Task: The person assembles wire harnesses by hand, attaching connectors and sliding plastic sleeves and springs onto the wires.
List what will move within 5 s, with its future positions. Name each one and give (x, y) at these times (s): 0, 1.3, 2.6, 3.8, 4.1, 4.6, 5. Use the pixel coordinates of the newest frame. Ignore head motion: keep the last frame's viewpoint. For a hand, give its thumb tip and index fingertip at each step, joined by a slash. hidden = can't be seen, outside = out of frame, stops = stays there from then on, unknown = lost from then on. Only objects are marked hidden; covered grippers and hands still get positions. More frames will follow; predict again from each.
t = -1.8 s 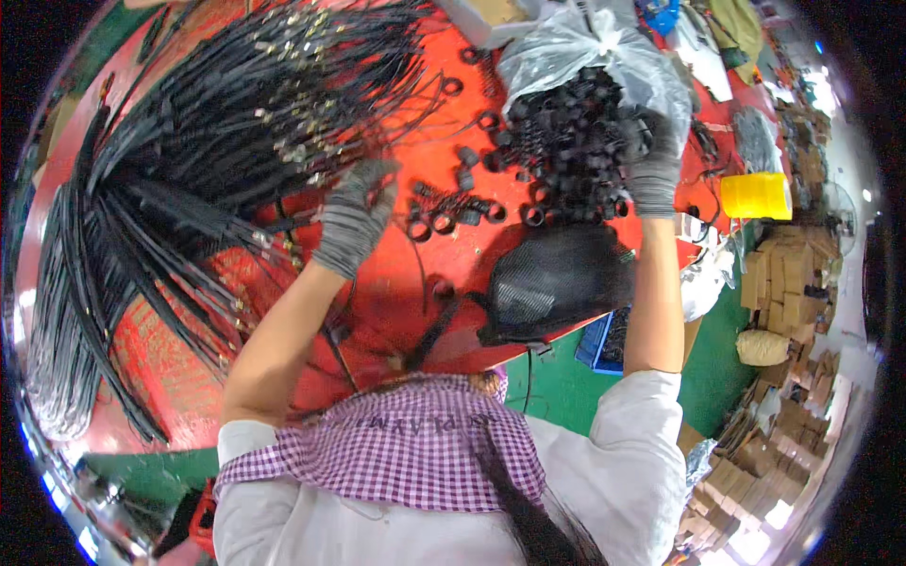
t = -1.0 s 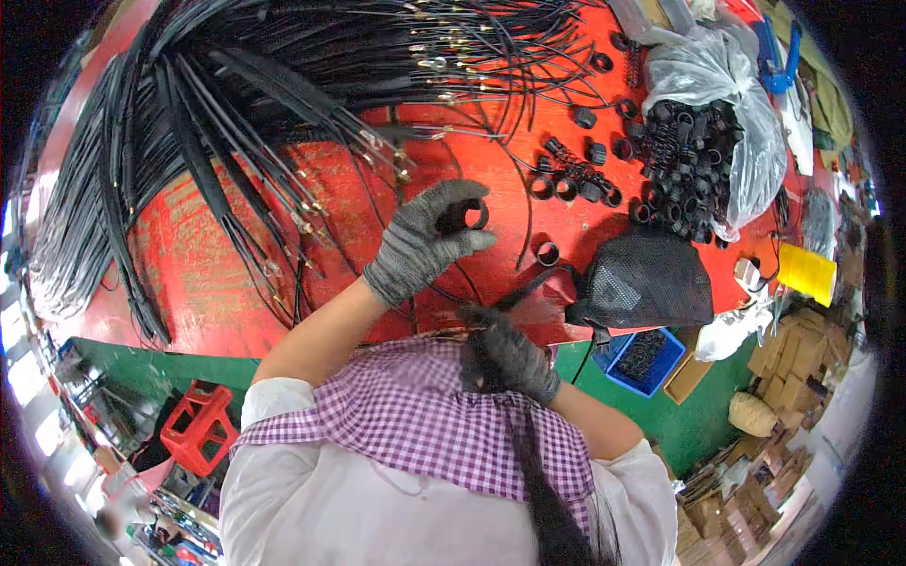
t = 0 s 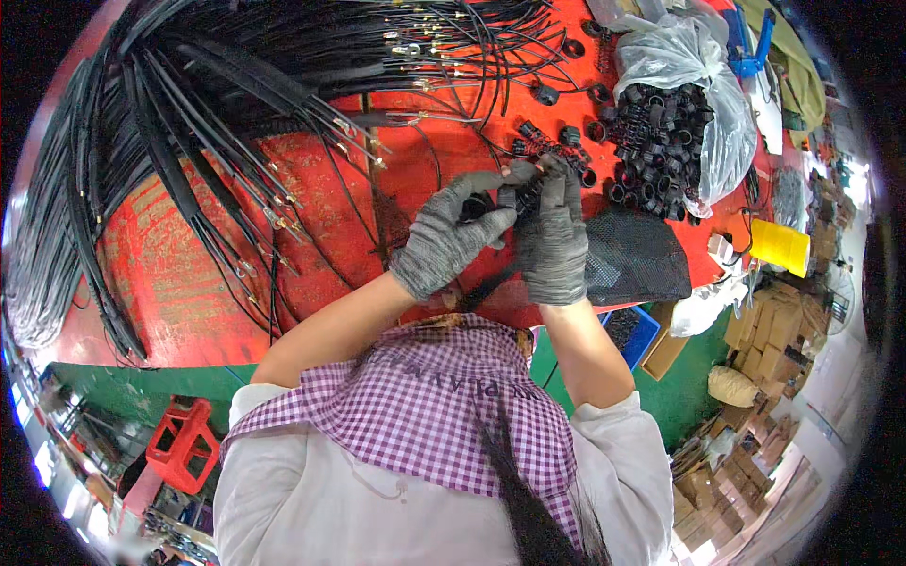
black plastic cap with spiral sleeve: (478, 207) (426, 242) hidden hidden hidden hidden hidden
black plastic cap with spiral sleeve: (527, 198) (515, 262) hidden hidden hidden hidden hidden
black plastic cap with spiral sleeve: hidden hidden hidden hidden hidden (582, 251) (611, 226)
left hand: (511, 221)/(502, 188) (456, 289)/(461, 235) (470, 143)/(467, 106) (539, 261)/(555, 234) (496, 242)/(485, 203) (517, 230)/(521, 213) (531, 199)/(535, 186)
right hand: (533, 195)/(538, 166) (480, 290)/(502, 240) (536, 160)/(546, 128) (494, 264)/(476, 241) (570, 156)/(595, 151) (586, 249)/(582, 240) (655, 214)/(630, 217)

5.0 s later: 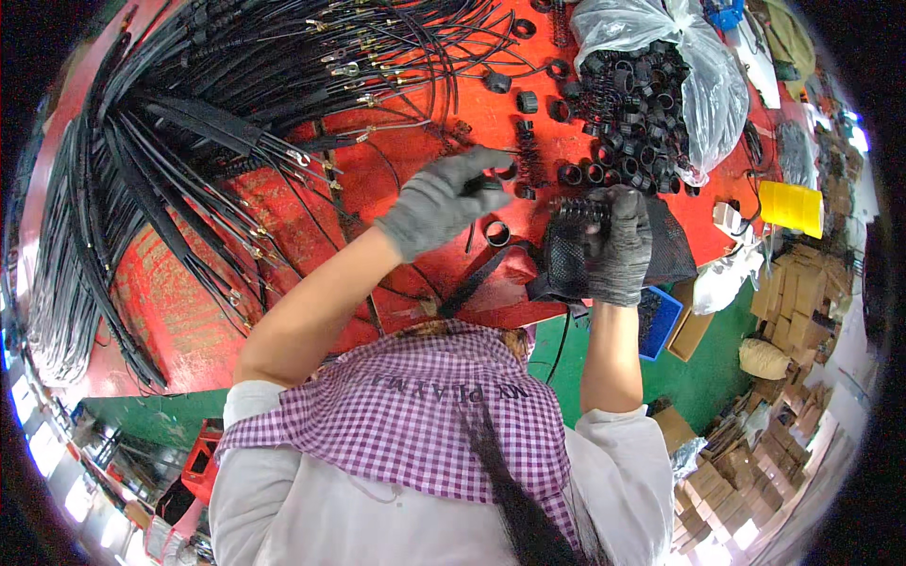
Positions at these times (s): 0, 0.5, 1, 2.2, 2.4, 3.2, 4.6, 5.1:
black plastic cap with spiral sleeve: (583, 209) (507, 216) (459, 278) (443, 280) (423, 249) hidden hidden hidden
black plastic cap with spiral sleeve: (527, 160) (527, 160) (527, 160) (527, 160) (527, 160) (527, 160) (467, 190) (473, 173)
left hand: (492, 194)/(497, 179) (443, 180)/(465, 193) (426, 285)/(430, 236) (438, 318)/(450, 281) (410, 210)/(400, 187) (456, 182)/(464, 179) (400, 207)/(440, 239) (403, 227)/(449, 247)
right hand: (630, 189)/(605, 196) (535, 214)/(533, 209) (438, 296)/(456, 245) (444, 327)/(434, 323) (433, 287)/(441, 258) (528, 159)/(552, 143) (455, 207)/(473, 184) (468, 200)/(486, 173)

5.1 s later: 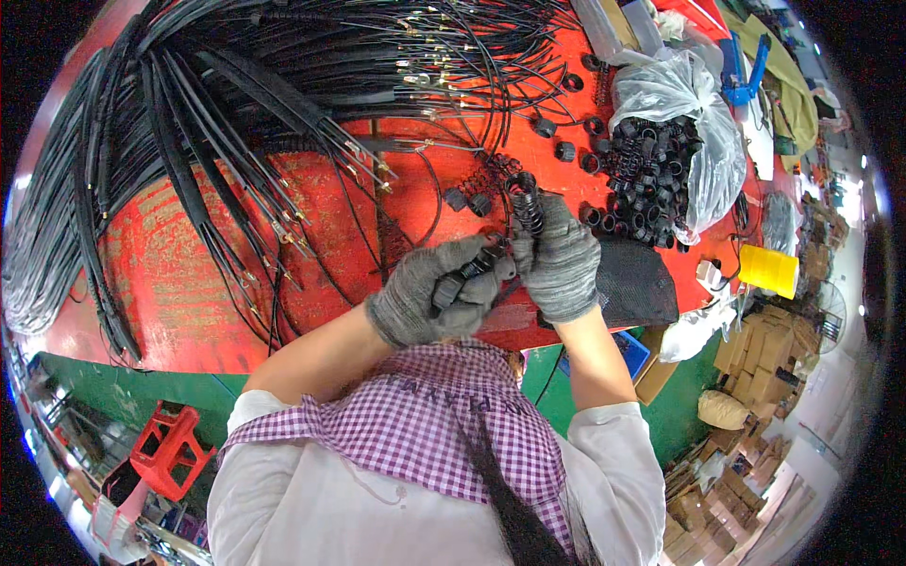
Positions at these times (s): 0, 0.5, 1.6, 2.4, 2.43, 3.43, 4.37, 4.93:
black plastic cap with spiral sleeve: (464, 276) (470, 236) hidden hidden hidden hidden hidden hidden
black plastic cap with spiral sleeve: (527, 207) (500, 236) (544, 298) (478, 229) (474, 230) (459, 294) hidden hidden
left hand: (472, 241)/(509, 266) (489, 252)/(484, 222) (448, 208)/(441, 191) (478, 221)/(480, 207) (478, 230)/(479, 211) (480, 327)/(493, 274) (483, 161)/(459, 144) (533, 168)/(529, 164)
right hand: (514, 229)/(535, 208) (508, 258)/(501, 222) (558, 236)/(531, 237) (487, 235)/(488, 196) (488, 234)/(488, 198) (517, 296)/(514, 238) (569, 128)/(583, 114) (645, 199)/(647, 184)

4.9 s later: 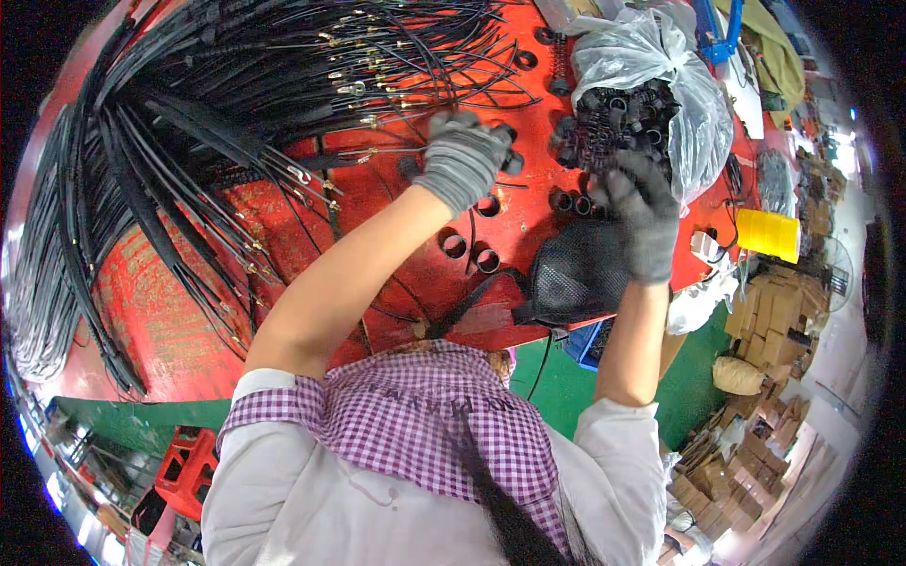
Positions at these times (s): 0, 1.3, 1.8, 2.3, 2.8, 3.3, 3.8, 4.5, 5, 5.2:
black plastic cap with spiral sleeve: hidden (427, 229) (447, 243) (411, 296) (390, 233) hidden hidden hidden hidden hidden
black plastic cap with spiral sleeve: (504, 134) (504, 134) (504, 134) (504, 134) (504, 134) (504, 134) (497, 124) (416, 171) (421, 285) (414, 278)
black plastic cap with spiral sleeve: hidden hidden hidden hidden hidden hidden (602, 172) (533, 212) (561, 201) (518, 222)
left hand: (495, 158)/(492, 153) (443, 266)/(450, 210) (458, 294)/(455, 238) (453, 332)/(451, 267) (420, 257)/(428, 238) (457, 165)/(443, 121) (503, 151)/(502, 122) (425, 157)/(434, 144) (441, 302)/(429, 277) (434, 278)/(420, 240)
right hand: (616, 178)/(617, 161) (510, 270)/(506, 245) (492, 254)/(446, 285) (454, 291)/(443, 259) (465, 288)/(451, 266) (577, 142)/(606, 139) (619, 178)/(616, 162) (553, 205)/(534, 194) (568, 215)/(569, 200) (539, 245)/(541, 225)

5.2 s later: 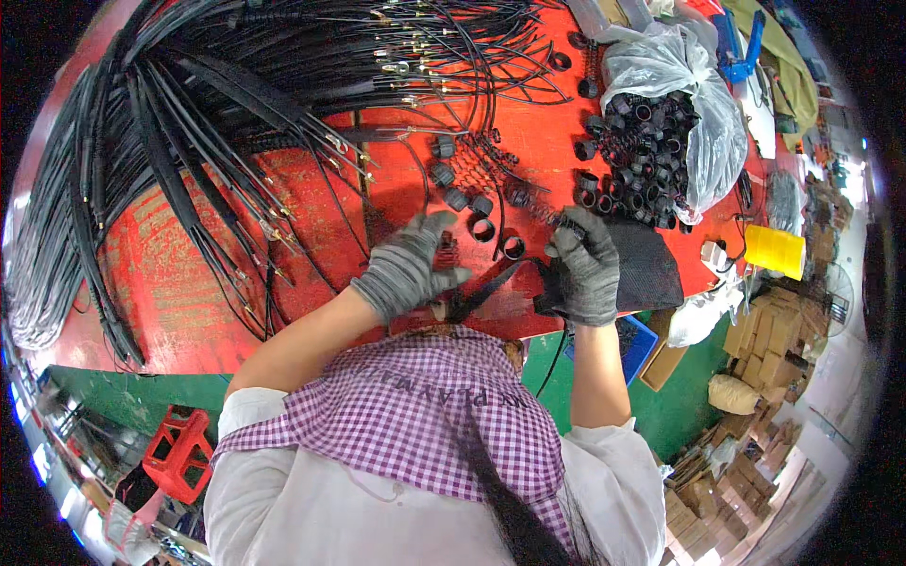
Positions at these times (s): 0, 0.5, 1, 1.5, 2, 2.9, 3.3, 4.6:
black plastic cap with spiral sleeve: (444, 255) (455, 231) (438, 254) (456, 280) (461, 262) (458, 256) (437, 197) hidden
black plastic cap with spiral sleeve: (545, 211) (530, 254) (496, 262) (481, 286) (518, 272) hidden hidden hidden
black plastic cap with spiral sleeve: hidden hidden hidden hidden hidden (591, 201) (553, 209) (489, 237)
left hand: (459, 261)/(448, 222) (465, 269)/(477, 220) (452, 300)/(439, 262) (463, 314)/(472, 244) (468, 279)/(474, 250) (444, 257)/(456, 241) (449, 201)/(454, 173) (483, 213)/(477, 178)
right hand: (565, 233)/(566, 215) (533, 272)/(543, 247) (497, 291)/(496, 265) (468, 280)/(460, 270) (504, 285)/(517, 253) (576, 217)/(585, 186) (537, 239)/(561, 180) (479, 274)/(484, 216)

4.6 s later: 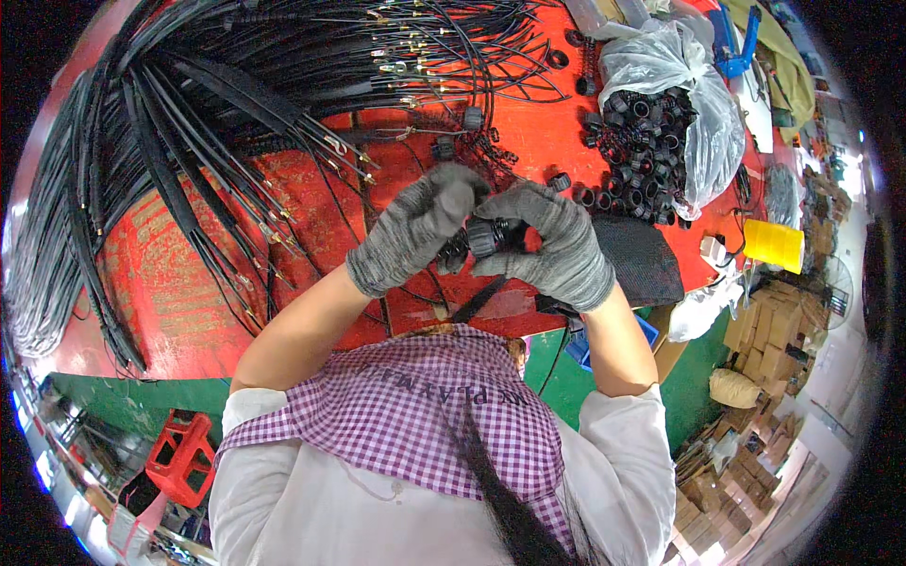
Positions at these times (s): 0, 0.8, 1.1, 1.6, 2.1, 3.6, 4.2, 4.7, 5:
black plastic cap with spiral sleeve: (491, 236) (435, 285) (443, 290) (440, 175) hidden hidden hidden hidden hidden
black plastic cap with spiral sleeve: hidden hidden hidden hidden hidden hidden hidden (499, 223) (476, 228)
black plastic cap with spiral sleeve: hidden hidden hidden hidden hidden (498, 268) (549, 282) (530, 268) (503, 276)
left hand: (486, 212)/(479, 177) (461, 253)/(477, 277) (472, 266)/(478, 270) (456, 181)/(458, 168) (463, 132)/(448, 102) (443, 305)/(432, 289) (508, 246)/(521, 238) (508, 247)/(512, 206) (469, 249)/(477, 219)
right hand: (482, 273)/(486, 215) (524, 234)/(521, 226) (531, 219)/(525, 219) (572, 216)/(565, 207) (626, 151)/(624, 121) (483, 282)/(491, 275) (532, 312)/(535, 286) (524, 303)/(518, 280) (491, 289)/(501, 262)

